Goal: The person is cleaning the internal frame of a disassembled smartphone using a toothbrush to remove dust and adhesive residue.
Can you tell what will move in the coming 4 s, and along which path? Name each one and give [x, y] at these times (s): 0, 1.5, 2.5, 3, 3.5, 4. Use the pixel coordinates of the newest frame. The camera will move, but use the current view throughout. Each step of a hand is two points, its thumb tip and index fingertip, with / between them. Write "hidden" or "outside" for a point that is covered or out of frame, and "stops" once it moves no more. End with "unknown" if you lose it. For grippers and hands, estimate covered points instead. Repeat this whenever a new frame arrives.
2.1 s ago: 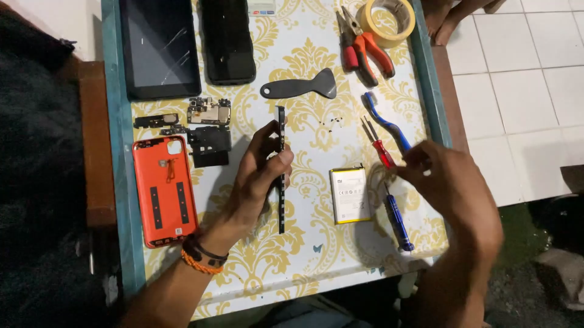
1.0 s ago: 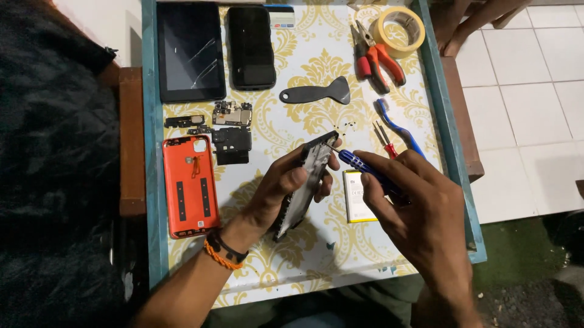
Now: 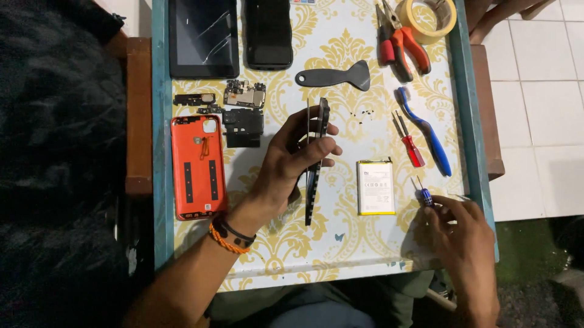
gray phone midframe with black rim: [316, 162] [350, 149] [314, 182] stops
white-backed phone display panel: [307, 159] [285, 145] [281, 151] [287, 150] [299, 129] [315, 122]
left hand: [329, 143]/[324, 112] [277, 110]/[307, 93] [277, 97]/[289, 91] [274, 93]/[298, 89] [263, 88]/[273, 119] [286, 98]/[295, 106]
right hand: [430, 214]/[432, 197] [370, 194]/[366, 196] [344, 208]/[343, 195] [303, 176]/[311, 179] [315, 158]/[320, 153] [331, 150]/[337, 148]

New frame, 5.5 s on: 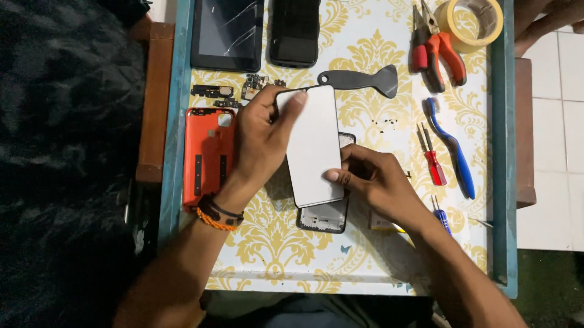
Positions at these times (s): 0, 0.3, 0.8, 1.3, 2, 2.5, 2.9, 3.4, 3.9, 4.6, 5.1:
gray phone midframe with black rim: [327, 208] [327, 208] [327, 208] [327, 208] [327, 208] [327, 208] [331, 208] [373, 192] [385, 110] [364, 136] [353, 113]
white-backed phone display panel: [312, 147] [325, 135] [335, 143] [272, 205] [267, 206] [261, 204] stops
left hand: [301, 94]/[301, 110] [332, 121]/[318, 114] [349, 201]/[286, 121] [253, 228]/[247, 207] [285, 236]/[267, 202] [284, 224]/[248, 203] [326, 241]/[318, 216] [330, 226]/[323, 213] [298, 67]/[300, 39] [333, 124]/[373, 119] [313, 101]/[368, 111]
right hand: [329, 176]/[336, 173] [338, 167]/[344, 165] [349, 158]/[355, 155] [325, 178]/[316, 171] [342, 165]/[336, 160] [350, 161]/[342, 159] [366, 151]/[354, 130] [394, 119]/[391, 118] [405, 119]/[405, 100] [416, 108]/[410, 88] [457, 140]/[455, 133]

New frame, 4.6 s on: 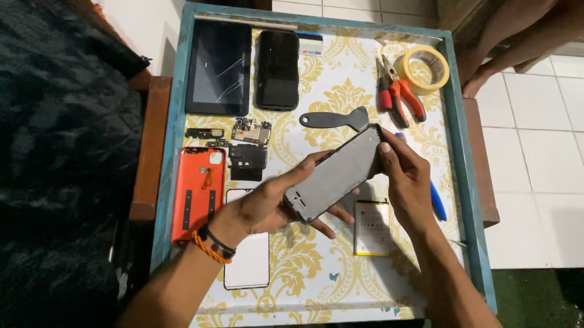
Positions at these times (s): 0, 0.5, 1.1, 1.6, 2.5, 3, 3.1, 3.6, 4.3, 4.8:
gray phone midframe with black rim: [336, 173] [319, 159] [309, 171] [314, 170] [332, 192] [341, 204] [341, 205] [319, 183] stops
blue toothbrush: [426, 179] [420, 176] [402, 114] [387, 142] [382, 148] [380, 157] [377, 157] [361, 155] [366, 149] [370, 146]
left hand: [313, 162]/[347, 156] [295, 143]/[343, 149] [292, 148]/[337, 147] [297, 142]/[345, 165] [321, 164]/[330, 135] [337, 179]/[354, 155] [337, 176]/[353, 153] [307, 153]/[320, 126] [312, 158]/[325, 129] [311, 155]/[325, 127]
right hand: [383, 145]/[377, 128] [424, 170]/[421, 164] [404, 124]/[405, 111] [387, 146]/[391, 147] [354, 154]/[356, 145] [356, 154]/[369, 160] [356, 154]/[364, 161] [365, 158]/[361, 154] [367, 151]/[365, 147] [372, 148]/[371, 143]

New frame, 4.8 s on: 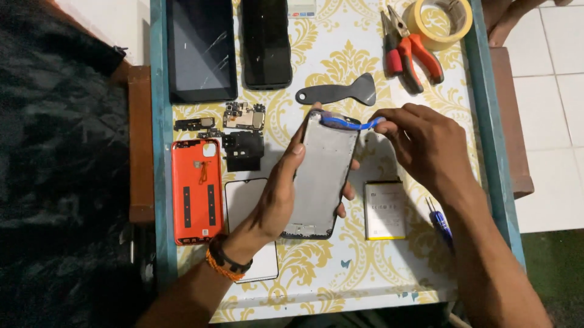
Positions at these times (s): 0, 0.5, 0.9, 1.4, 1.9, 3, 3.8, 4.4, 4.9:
gray phone midframe with black rim: [320, 175] [312, 167] [300, 158] [286, 148] [266, 141] [276, 150] [294, 156] [318, 169] [313, 166]
blue toothbrush: [377, 122] [386, 119] [372, 150] [363, 160] [355, 180] [354, 161] [329, 193] [354, 135] [348, 145]
left hand: [303, 144]/[320, 107] [291, 141]/[306, 98] [273, 131]/[281, 90] [251, 123]/[283, 94] [229, 121]/[282, 105] [239, 127]/[295, 117] [262, 132]/[312, 121] [293, 138]/[322, 114] [284, 134]/[326, 125]
right hand: [379, 124]/[379, 118] [386, 124]/[387, 118] [375, 152]/[373, 149] [366, 166]/[358, 157] [356, 184]/[354, 181] [361, 165]/[351, 159] [343, 194]/[338, 198] [363, 142]/[367, 143] [356, 154]/[366, 153]

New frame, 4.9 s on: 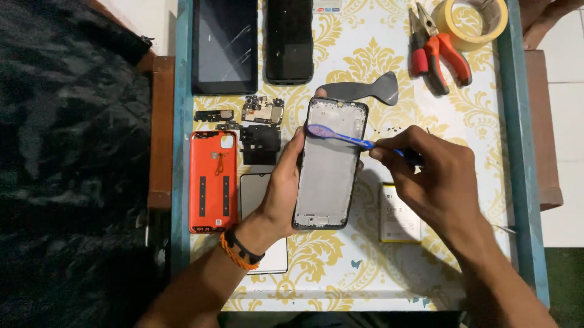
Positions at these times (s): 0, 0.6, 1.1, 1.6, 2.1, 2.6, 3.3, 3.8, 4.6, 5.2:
gray phone midframe with black rim: [329, 164] [313, 146] [311, 146] [311, 147] [299, 142] [300, 143] [299, 140] [303, 142] [311, 145] [334, 171]
blue toothbrush: [367, 145] [377, 149] [387, 153] [339, 197] [376, 190] [351, 199] [372, 190] [360, 194] [388, 149] [392, 129]
left hand: [302, 130]/[345, 123] [289, 117]/[333, 105] [278, 114]/[316, 94] [276, 116]/[339, 127] [260, 113]/[284, 80] [259, 113]/[328, 114] [256, 115]/[323, 109] [261, 116]/[325, 115] [272, 120]/[326, 110] [314, 135]/[360, 165]
right hand: [375, 154]/[386, 153] [426, 248]/[424, 233] [400, 170]/[405, 162] [376, 204]/[350, 204] [391, 189]/[382, 198] [374, 201]/[358, 205] [386, 192]/[381, 199] [375, 192]/[367, 204] [409, 157]/[397, 156] [403, 138]/[399, 134]

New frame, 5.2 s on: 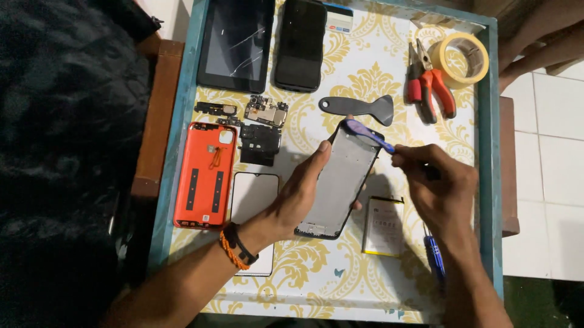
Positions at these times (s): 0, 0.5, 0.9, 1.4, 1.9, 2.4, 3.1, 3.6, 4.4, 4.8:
gray phone midframe with black rim: [339, 179] [338, 178] [339, 178] [343, 180] [328, 165] [324, 158] [330, 167] [335, 173] [316, 154] [324, 161]
blue toothbrush: [391, 149] [411, 150] [419, 150] [395, 154] [351, 193] [353, 190] [388, 158] [360, 191] [372, 180] [371, 188]
left hand: [325, 143]/[362, 177] [319, 141]/[364, 159] [325, 141]/[370, 154] [322, 140]/[370, 165] [313, 125]/[361, 154] [296, 118]/[351, 141] [310, 130]/[359, 154] [322, 137]/[364, 150] [288, 116]/[345, 136] [302, 124]/[358, 143]
right hand: [400, 158]/[398, 154] [426, 163]/[418, 158] [428, 158]/[427, 157] [414, 166]/[406, 166] [387, 206]/[358, 198] [380, 195]/[364, 199] [413, 173]/[394, 164] [398, 205]/[371, 201] [394, 187]/[385, 191] [390, 193]/[381, 198]

